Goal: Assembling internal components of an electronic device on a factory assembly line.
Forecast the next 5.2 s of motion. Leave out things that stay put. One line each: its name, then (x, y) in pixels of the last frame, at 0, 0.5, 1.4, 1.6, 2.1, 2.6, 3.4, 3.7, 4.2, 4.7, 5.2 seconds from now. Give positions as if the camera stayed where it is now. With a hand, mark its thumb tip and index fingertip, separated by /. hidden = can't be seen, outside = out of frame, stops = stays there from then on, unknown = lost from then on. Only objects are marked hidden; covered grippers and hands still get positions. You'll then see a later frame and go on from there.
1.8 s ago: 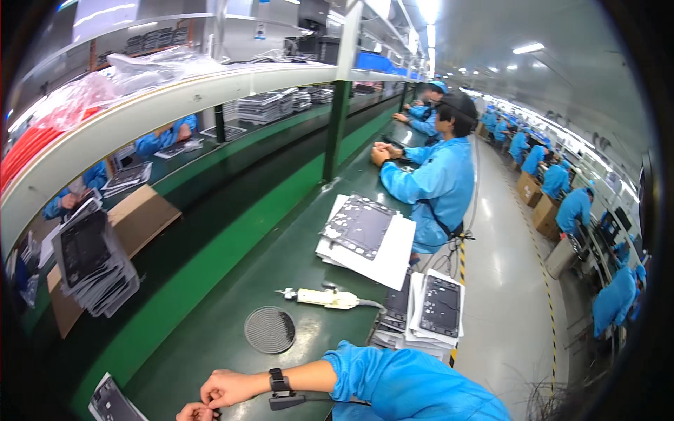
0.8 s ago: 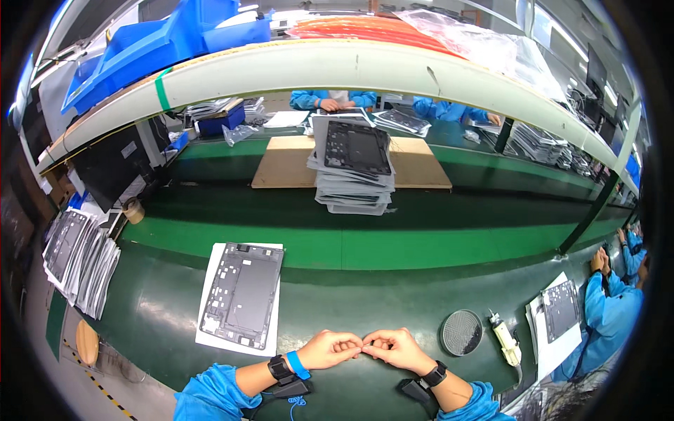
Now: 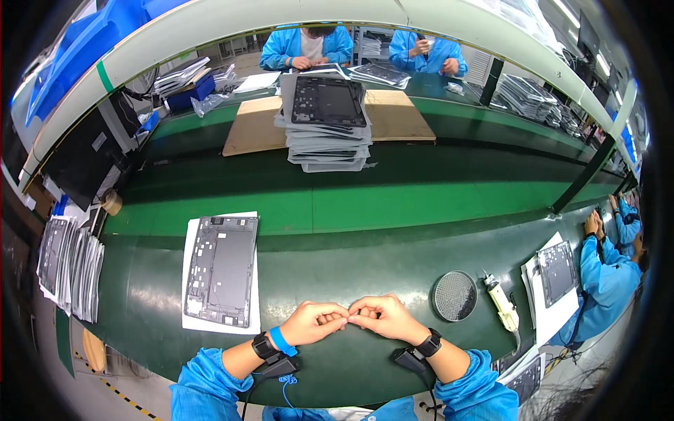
left hand: (345, 323)/(349, 317) (346, 323)/(350, 317) (346, 320)/(339, 275) (340, 319)/(332, 271) (342, 326)/(344, 281) (340, 322)/(342, 279) (340, 325)/(346, 286) (343, 324)/(346, 280) (343, 326)/(350, 287) (345, 323)/(350, 290) (343, 325)/(351, 293)
right hand: (354, 319)/(352, 314) (372, 303)/(387, 257) (361, 312)/(357, 291) (356, 313)/(353, 280) (359, 320)/(352, 282) (358, 316)/(350, 282) (359, 318)/(348, 296) (360, 315)/(350, 290) (359, 317)/(353, 293) (397, 281)/(400, 259) (409, 267)/(422, 252)

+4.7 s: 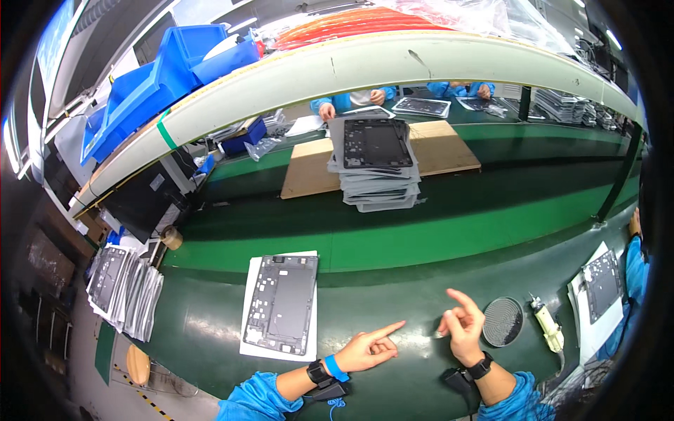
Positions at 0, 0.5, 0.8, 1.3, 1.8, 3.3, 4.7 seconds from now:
left hand: (395, 353)/(402, 322) (393, 355)/(402, 325) (394, 355)/(402, 326) (392, 353)/(401, 321) (393, 353)/(399, 320) (391, 354)/(400, 323) (386, 353)/(398, 339)
right hand: (446, 313)/(449, 291) (457, 298)/(471, 282) (457, 302)/(476, 278) (409, 343)/(402, 328) (412, 337)/(404, 324) (410, 347)/(401, 330) (400, 350)/(405, 348)

